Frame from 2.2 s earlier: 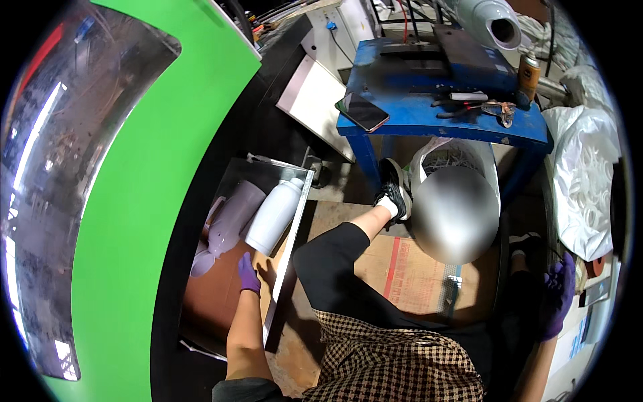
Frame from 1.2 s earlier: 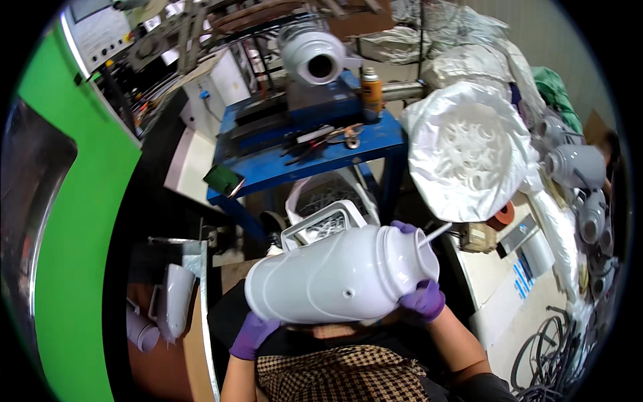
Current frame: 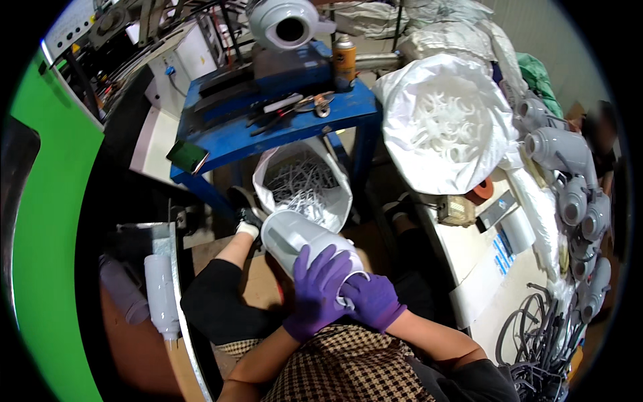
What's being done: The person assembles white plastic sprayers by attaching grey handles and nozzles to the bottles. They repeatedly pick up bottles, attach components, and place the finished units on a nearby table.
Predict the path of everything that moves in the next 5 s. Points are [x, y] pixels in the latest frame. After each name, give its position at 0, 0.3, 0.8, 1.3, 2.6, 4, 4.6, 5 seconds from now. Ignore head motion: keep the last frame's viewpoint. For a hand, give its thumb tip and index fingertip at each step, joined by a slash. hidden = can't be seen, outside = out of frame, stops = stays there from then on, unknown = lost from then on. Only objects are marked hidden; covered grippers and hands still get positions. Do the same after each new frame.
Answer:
white plastic flask shell: [306, 251] [315, 212] [301, 213] [320, 269] [357, 286] [473, 243] [207, 202] [211, 91]
white plastic flask shell: [282, 21] [282, 21] [282, 21] [282, 21] [282, 21] [282, 21] [289, 15] [355, 240]
translucent white plastic ring: hidden hidden hidden [462, 128] [348, 299] hidden hidden hidden
small blue and white sticker: hidden hidden hidden hidden hidden [490, 195] [387, 90] [232, 17]
left hand: [353, 291]/[350, 263] [359, 257]/[360, 237] [310, 249]/[276, 216] [334, 294]/[310, 262] [354, 309]/[348, 286] [375, 323]/[403, 299] [200, 303]/[182, 274] [208, 191]/[172, 149]
right hand: [345, 306]/[341, 291] [346, 290]/[345, 265] [447, 146]/[445, 143] [450, 140]/[460, 140] [375, 310]/[366, 294] [492, 190]/[492, 195] [310, 68]/[311, 42] [401, 288]/[429, 267]

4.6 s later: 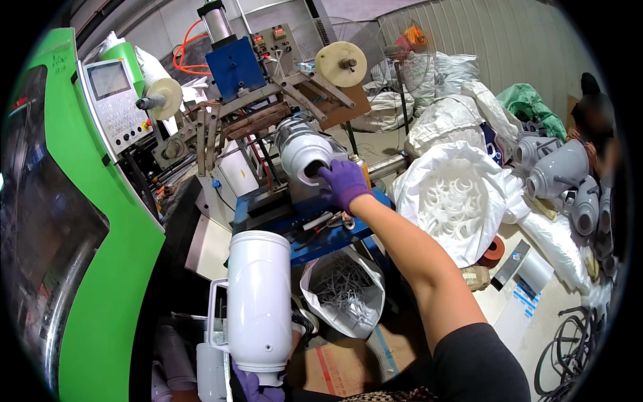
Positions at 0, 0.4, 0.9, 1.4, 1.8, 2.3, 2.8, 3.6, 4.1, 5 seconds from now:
white plastic flask shell: [259, 304] [260, 226] [286, 146] [301, 156] stops
white plastic flask shell: [304, 151] [366, 320] [359, 370] [350, 351] [326, 335] [372, 349] [367, 347] [352, 350] [359, 350] [429, 322]
grey curved plastic handle: hidden hidden hidden hidden hidden hidden [395, 198] [327, 214] [339, 234] [390, 387]
small blue and white sticker: [378, 209] [265, 170] hidden hidden hidden hidden hidden hidden hidden hidden
left hand: [251, 376]/[236, 356] [262, 295]/[235, 265] [328, 194]/[336, 168] [327, 363]/[330, 336] [276, 267]/[287, 263] [349, 276]/[355, 274] [337, 281]/[350, 274] [311, 285]/[313, 267] [318, 283]/[332, 276] [338, 361]/[339, 363]
right hand: [327, 195]/[325, 174] [414, 351]/[432, 331] [397, 385]/[401, 368] [435, 269]/[436, 253] [478, 283]/[478, 266] [577, 334]/[582, 323] [446, 259]/[436, 238] [367, 261]/[362, 262] [390, 262]/[365, 267] [473, 257]/[461, 246]

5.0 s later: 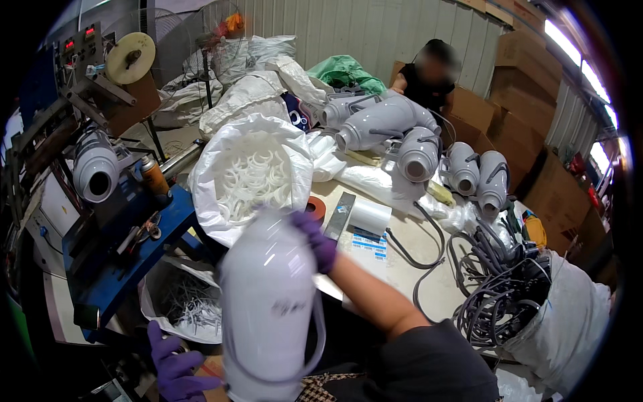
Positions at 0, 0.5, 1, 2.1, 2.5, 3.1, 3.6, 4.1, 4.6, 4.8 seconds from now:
white plastic flask shell: outside outside outside outside outside [100, 385] [214, 341] [261, 368] [222, 358] [198, 337]
white plastic sprue: hidden hidden hidden [75, 377] [75, 376] [134, 352] [277, 272] [257, 372] [258, 358] [252, 348]
left hand: [201, 383]/[208, 382] [156, 379]/[156, 376] outside outside outside [167, 381]/[145, 370] outside/[176, 398] [274, 375]/[236, 350] [264, 364]/[230, 341] [246, 355]/[221, 334]
right hand: [288, 225]/[272, 217] [457, 169]/[468, 158] unknown

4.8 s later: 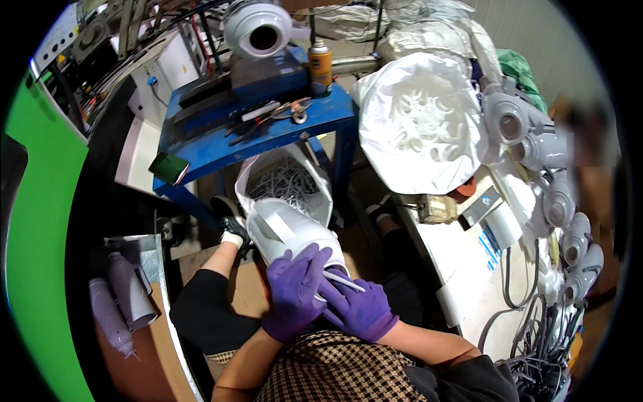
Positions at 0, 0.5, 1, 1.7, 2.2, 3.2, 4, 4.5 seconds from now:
white plastic flask shell: [291, 239] [286, 204] [286, 259] [280, 281] [306, 283] [312, 257] [422, 232] [425, 232]
translucent white plastic ring: hidden hidden [403, 142] [344, 335] [340, 291] hidden hidden hidden
small blue and white sticker: hidden hidden hidden hidden hidden hidden [487, 264] [457, 188]
left hand: [335, 285]/[330, 252] [299, 218]/[244, 178] [302, 279]/[257, 245] [304, 293]/[265, 252] [333, 299]/[293, 247] [349, 300]/[343, 273] [364, 300]/[387, 333] [368, 297]/[391, 332]
right hand: [326, 307]/[321, 278] [375, 196]/[375, 177] [399, 140]/[404, 144] [361, 341]/[349, 330] [341, 317]/[334, 298] [332, 313]/[327, 303] [487, 268]/[490, 267] [462, 184]/[462, 186]

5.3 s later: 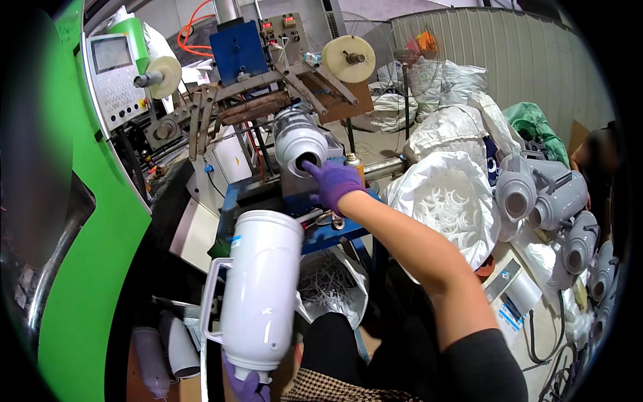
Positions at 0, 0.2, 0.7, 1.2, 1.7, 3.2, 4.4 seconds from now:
white plastic flask shell: [300, 144] [309, 170] [361, 355] [353, 367] [303, 329] [329, 353] [342, 347]
white plastic flask shell: [259, 293] [234, 277] [296, 144] [293, 150] stops
grey curved plastic handle: hidden hidden hidden hidden hidden [308, 224] [335, 218]
small blue and white sticker: [236, 241] [218, 223] hidden hidden hidden hidden hidden
left hand: [256, 372]/[233, 344] [226, 349]/[203, 322] [316, 183]/[319, 151] [348, 346]/[379, 343] [252, 246]/[291, 256] [309, 290]/[324, 275] [302, 289]/[305, 271]
right hand: [314, 196]/[313, 170] [333, 218]/[334, 208] [411, 348]/[415, 326] [416, 273]/[416, 256] [525, 271]/[532, 261] [354, 271]/[352, 234] [365, 260]/[352, 259]

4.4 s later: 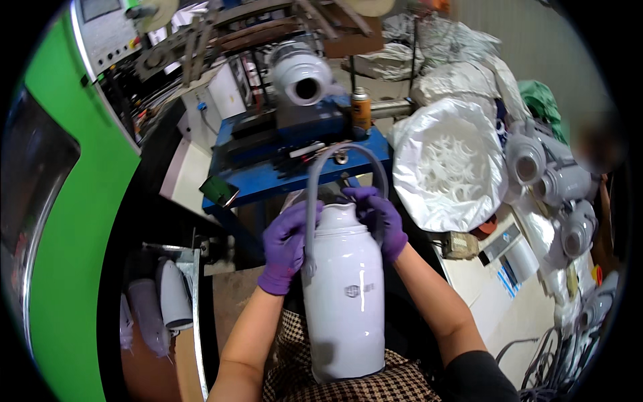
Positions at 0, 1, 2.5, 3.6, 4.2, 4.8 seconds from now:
white plastic flask shell: [344, 291] [338, 309] hidden hidden hidden hidden
white plastic flask shell: [175, 294] [175, 294] [179, 301] [256, 304] [273, 256] [296, 219]
grey curved plastic handle: [345, 146] [435, 212] hidden hidden hidden hidden
left hand: [305, 223]/[309, 202] [336, 246]/[334, 240] [194, 354]/[184, 343] [301, 317]/[283, 291] [328, 302]/[324, 274] [312, 236]/[281, 205]
right hand: [374, 195]/[359, 193] [384, 199]/[339, 199] [418, 263]/[412, 242] [309, 337]/[293, 315] [325, 323]/[323, 304] [320, 315]/[313, 301]

